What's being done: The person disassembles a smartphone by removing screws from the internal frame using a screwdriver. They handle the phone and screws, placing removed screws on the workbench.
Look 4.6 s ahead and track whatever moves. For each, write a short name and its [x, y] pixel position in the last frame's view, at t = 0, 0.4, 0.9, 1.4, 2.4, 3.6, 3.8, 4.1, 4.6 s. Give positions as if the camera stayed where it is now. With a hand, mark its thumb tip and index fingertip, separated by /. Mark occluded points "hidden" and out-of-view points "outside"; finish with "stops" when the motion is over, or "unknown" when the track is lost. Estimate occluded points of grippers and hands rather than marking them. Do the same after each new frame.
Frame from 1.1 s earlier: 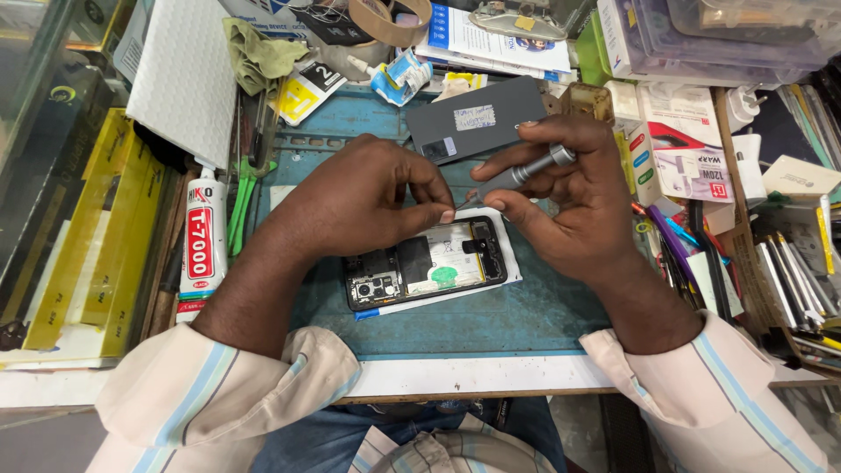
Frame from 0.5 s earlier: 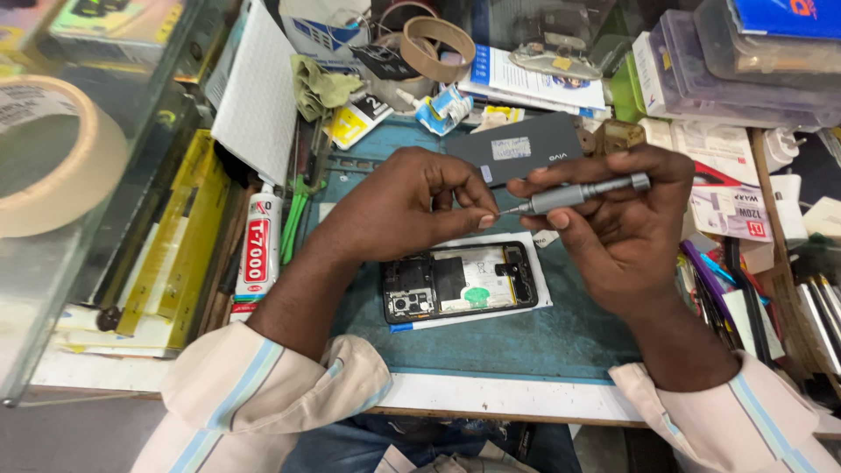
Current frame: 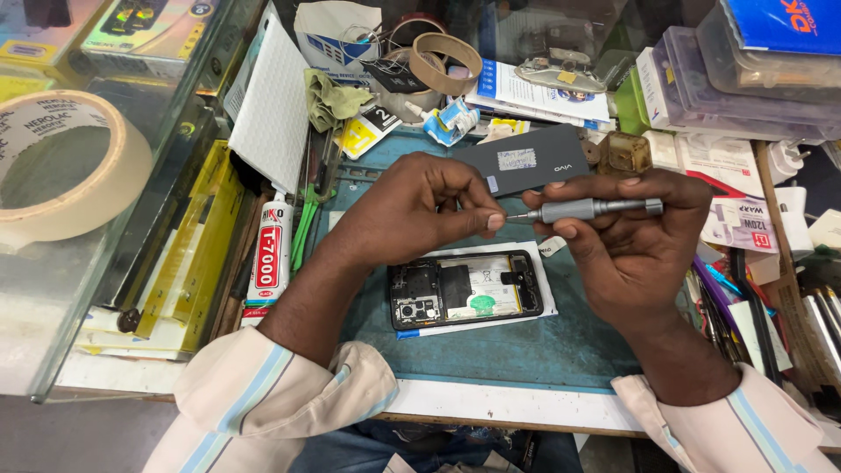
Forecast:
gray precision screwdriver: [585, 209] [588, 208] [588, 207] [579, 209] [427, 217] [409, 231] [406, 234] [397, 240] [414, 242]
left hand: [501, 223]/[492, 225] [500, 220]/[493, 226] [498, 222]/[501, 227] [504, 232]/[499, 244] [370, 273]/[367, 257] [376, 276]/[371, 257] [374, 276]/[369, 255] [361, 277]/[359, 257] [374, 282]/[372, 261]
right hand: [567, 221]/[625, 183] [571, 217]/[631, 184] [570, 219]/[629, 187] [562, 222]/[615, 182] [419, 241]/[408, 182] [416, 252]/[390, 191] [400, 264]/[385, 191] [389, 264]/[372, 198] [403, 271]/[392, 214]

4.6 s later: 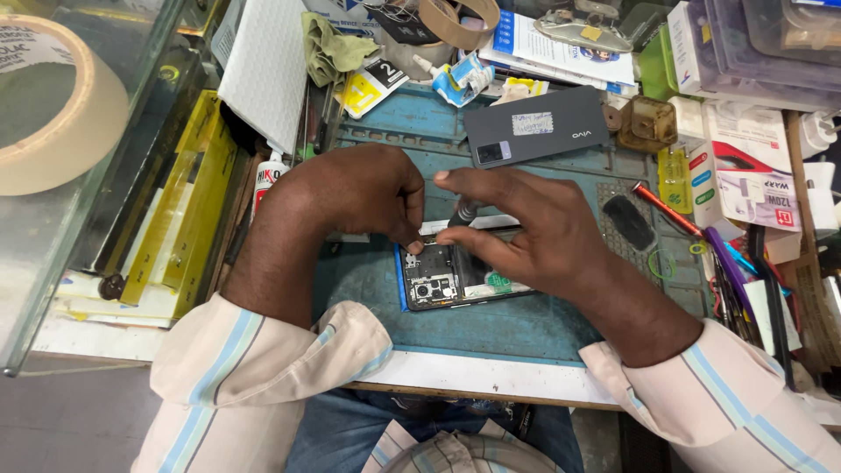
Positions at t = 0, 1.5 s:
gray precision screwdriver: [464, 212] [523, 163]
right hand: [447, 244]/[441, 178] [508, 187]/[517, 103]

